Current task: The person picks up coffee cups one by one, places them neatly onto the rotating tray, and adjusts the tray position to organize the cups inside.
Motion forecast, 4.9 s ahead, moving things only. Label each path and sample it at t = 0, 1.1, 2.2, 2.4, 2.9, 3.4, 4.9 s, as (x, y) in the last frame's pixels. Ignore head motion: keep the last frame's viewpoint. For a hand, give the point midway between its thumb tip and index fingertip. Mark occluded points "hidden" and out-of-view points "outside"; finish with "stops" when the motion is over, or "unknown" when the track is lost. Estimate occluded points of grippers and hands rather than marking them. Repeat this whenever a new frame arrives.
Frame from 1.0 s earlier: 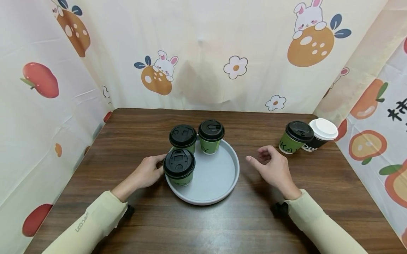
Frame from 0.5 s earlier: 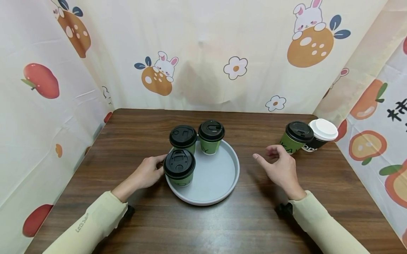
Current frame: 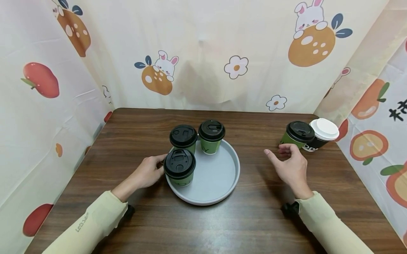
green coffee cup with black lid: (296, 138) (296, 138) (296, 138) (296, 138) (296, 138) (296, 137) (278, 140)
right hand: (275, 150) (306, 145) (301, 142) (300, 141) (298, 139) (298, 138) (278, 143)

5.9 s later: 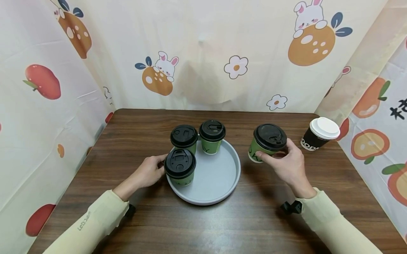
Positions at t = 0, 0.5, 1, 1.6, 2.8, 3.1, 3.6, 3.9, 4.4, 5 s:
green coffee cup with black lid: (267, 143) (260, 145) (253, 147) (245, 151) (229, 159) (226, 162) (221, 167) (218, 169) (214, 174) (211, 176)
right hand: (266, 147) (260, 148) (252, 151) (244, 155) (228, 164) (225, 166) (220, 171) (217, 175) (213, 179) (210, 181)

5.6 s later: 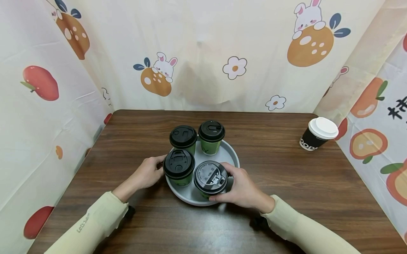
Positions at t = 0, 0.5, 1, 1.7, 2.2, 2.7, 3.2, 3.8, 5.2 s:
right hand: (210, 185) (211, 184) (219, 181) (237, 165) (249, 155) (260, 148) (269, 145) (281, 144) (306, 144)

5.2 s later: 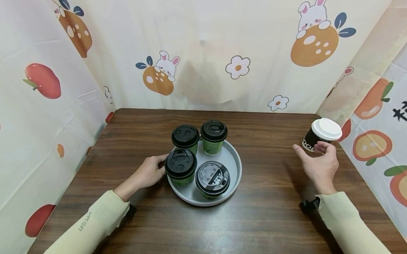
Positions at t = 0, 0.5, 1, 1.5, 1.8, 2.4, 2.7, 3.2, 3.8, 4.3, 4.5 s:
black coffee cup with white lid: (322, 135) (322, 135) (322, 135) (322, 135) (322, 135) (322, 135) (322, 135) (322, 135) (320, 136) (314, 136) (312, 136)
right hand: (309, 145) (320, 145) (325, 143) (328, 139) (328, 138) (329, 135) (328, 135) (328, 135) (325, 135) (319, 135) (316, 134)

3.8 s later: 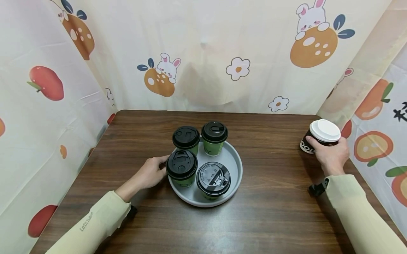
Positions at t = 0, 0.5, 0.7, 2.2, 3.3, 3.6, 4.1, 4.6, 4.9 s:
black coffee cup with white lid: (320, 137) (315, 137) (312, 136) (299, 136) (291, 136) (289, 136) (286, 137) (280, 137) (279, 138)
right hand: (326, 136) (319, 136) (317, 135) (301, 136) (293, 136) (290, 137) (286, 137) (281, 137) (279, 138)

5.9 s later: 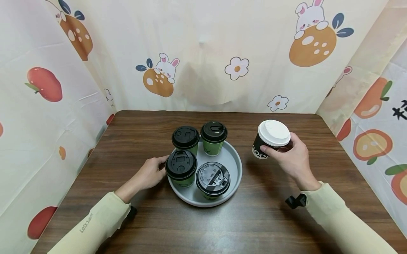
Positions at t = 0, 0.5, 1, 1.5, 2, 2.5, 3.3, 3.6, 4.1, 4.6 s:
black coffee cup with white lid: (271, 139) (267, 141) (263, 142) (259, 143) (254, 142) (248, 144) (239, 148) (238, 150) (235, 154) (233, 157)
right hand: (271, 141) (267, 143) (263, 144) (259, 144) (254, 143) (248, 144) (239, 150) (237, 152) (235, 156) (233, 158)

